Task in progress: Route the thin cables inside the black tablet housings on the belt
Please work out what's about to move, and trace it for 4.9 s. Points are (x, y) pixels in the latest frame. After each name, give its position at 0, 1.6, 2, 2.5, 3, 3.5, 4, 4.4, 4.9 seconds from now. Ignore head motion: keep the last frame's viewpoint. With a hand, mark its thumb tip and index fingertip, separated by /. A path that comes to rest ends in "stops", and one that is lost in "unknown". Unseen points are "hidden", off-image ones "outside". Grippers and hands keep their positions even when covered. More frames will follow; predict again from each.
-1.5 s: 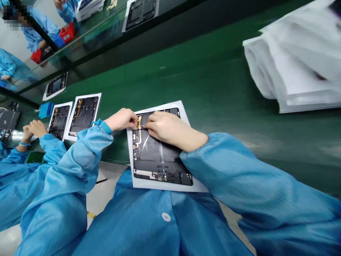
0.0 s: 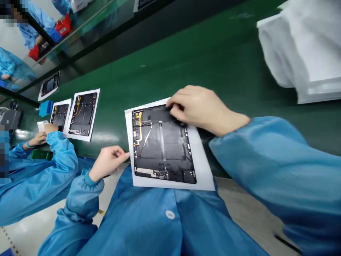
black tablet housing on white sheet: (162, 144) (82, 111) stops
black tablet housing on white sheet: hidden outside outside outside (204, 21) (131, 81) (153, 144) (160, 141) (152, 141)
left hand: (130, 155)/(123, 160) (66, 122)/(65, 126) (147, 102)/(145, 100) (153, 102)/(154, 100) (156, 106)/(155, 99) (143, 91)/(148, 99) (141, 157)/(141, 158) (138, 132)/(135, 133) (125, 133)/(124, 126)
right hand: (172, 107)/(166, 110) (173, 107)/(166, 99) (175, 101)/(166, 96) (217, 23)/(220, 17) unknown

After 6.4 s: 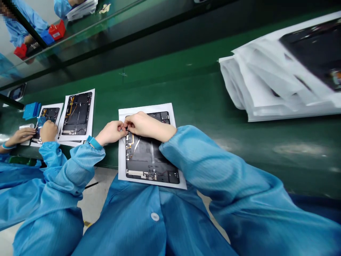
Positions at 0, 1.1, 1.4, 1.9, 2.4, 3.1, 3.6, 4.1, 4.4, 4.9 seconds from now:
left hand: (126, 133)/(123, 134) (129, 128)/(129, 131) (130, 131)/(136, 130) (136, 133)/(140, 134) (132, 129)/(136, 128) (135, 128)/(135, 130) (131, 127)/(134, 127) (123, 142)/(126, 136) (127, 152)/(125, 155) (128, 151)/(124, 153)
right hand: (130, 127)/(125, 129) (143, 134)/(140, 135) (143, 133)/(140, 134) (143, 133)/(142, 137) (143, 130)/(140, 131) (144, 131)/(143, 133) (148, 125)/(142, 126) (128, 150)/(129, 151) (134, 146)/(129, 148) (131, 145)/(127, 147)

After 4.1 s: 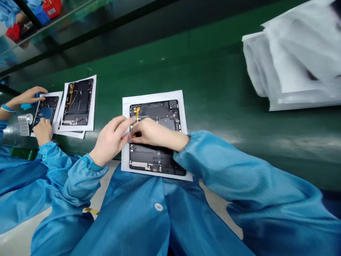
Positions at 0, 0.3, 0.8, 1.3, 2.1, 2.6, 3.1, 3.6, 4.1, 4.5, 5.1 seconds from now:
left hand: (125, 133)/(129, 126) (129, 143)/(127, 146) (130, 142)/(126, 144) (129, 142)/(126, 144) (131, 139)/(127, 139) (131, 134)/(126, 132) (132, 128)/(126, 127) (132, 125)/(127, 124) (131, 120)/(130, 119) (135, 119)/(132, 119) (134, 120)/(130, 119)
right hand: (130, 140)/(132, 142) (137, 137)/(131, 139) (134, 136)/(129, 138) (134, 130)/(130, 132) (135, 127)/(130, 129) (135, 122)/(130, 123) (136, 119)/(131, 120) (137, 119)/(132, 122) (145, 121)/(140, 123) (147, 118)/(142, 120) (147, 118)/(143, 120)

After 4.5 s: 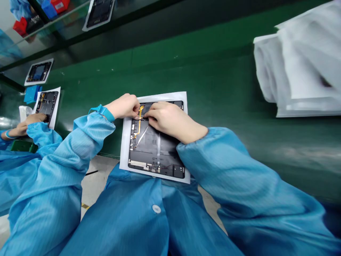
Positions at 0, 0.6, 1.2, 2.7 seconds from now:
black tablet housing on white sheet: (157, 139) (156, 139) (158, 139) (87, 103)
left hand: (136, 118)/(134, 118) (136, 119)/(132, 118) (138, 118)/(134, 118) (74, 118)/(71, 129)
right hand: (149, 118)/(143, 119) (149, 118)/(144, 119) (149, 117)/(146, 120) (176, 97)/(170, 99)

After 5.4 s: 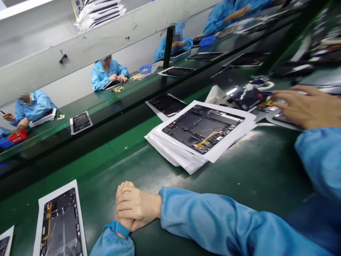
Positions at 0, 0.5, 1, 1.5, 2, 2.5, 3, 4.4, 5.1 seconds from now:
black tablet housing on white sheet: (168, 105) (168, 105) (168, 105) (168, 105) (168, 105) (168, 105) (168, 105) (142, 124) (138, 197)
right hand: (125, 232)/(118, 219) (128, 233)/(117, 219) (128, 229)/(117, 203) (125, 207)/(119, 203) (126, 210)/(120, 206) (126, 209)/(119, 206) (125, 210)/(119, 206) (138, 140)/(140, 139) (138, 235)/(135, 223)

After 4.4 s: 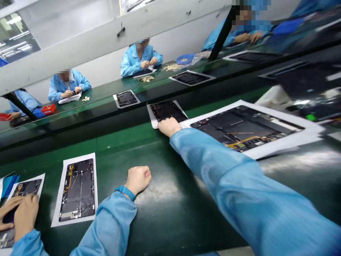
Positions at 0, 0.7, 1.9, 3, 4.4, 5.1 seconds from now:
black tablet housing on white sheet: (167, 112) (159, 171) (215, 245) (200, 233) (182, 233) (179, 233)
left hand: (147, 175)/(144, 178) (148, 184)/(144, 180) (133, 202)/(131, 204) (134, 205)/(131, 204) (143, 198)/(143, 201) (126, 189)/(134, 186)
right hand: (159, 128)/(161, 128) (144, 200)/(142, 191) (139, 192)/(137, 192) (137, 197)/(131, 199) (154, 201)/(152, 204) (157, 183)/(152, 186)

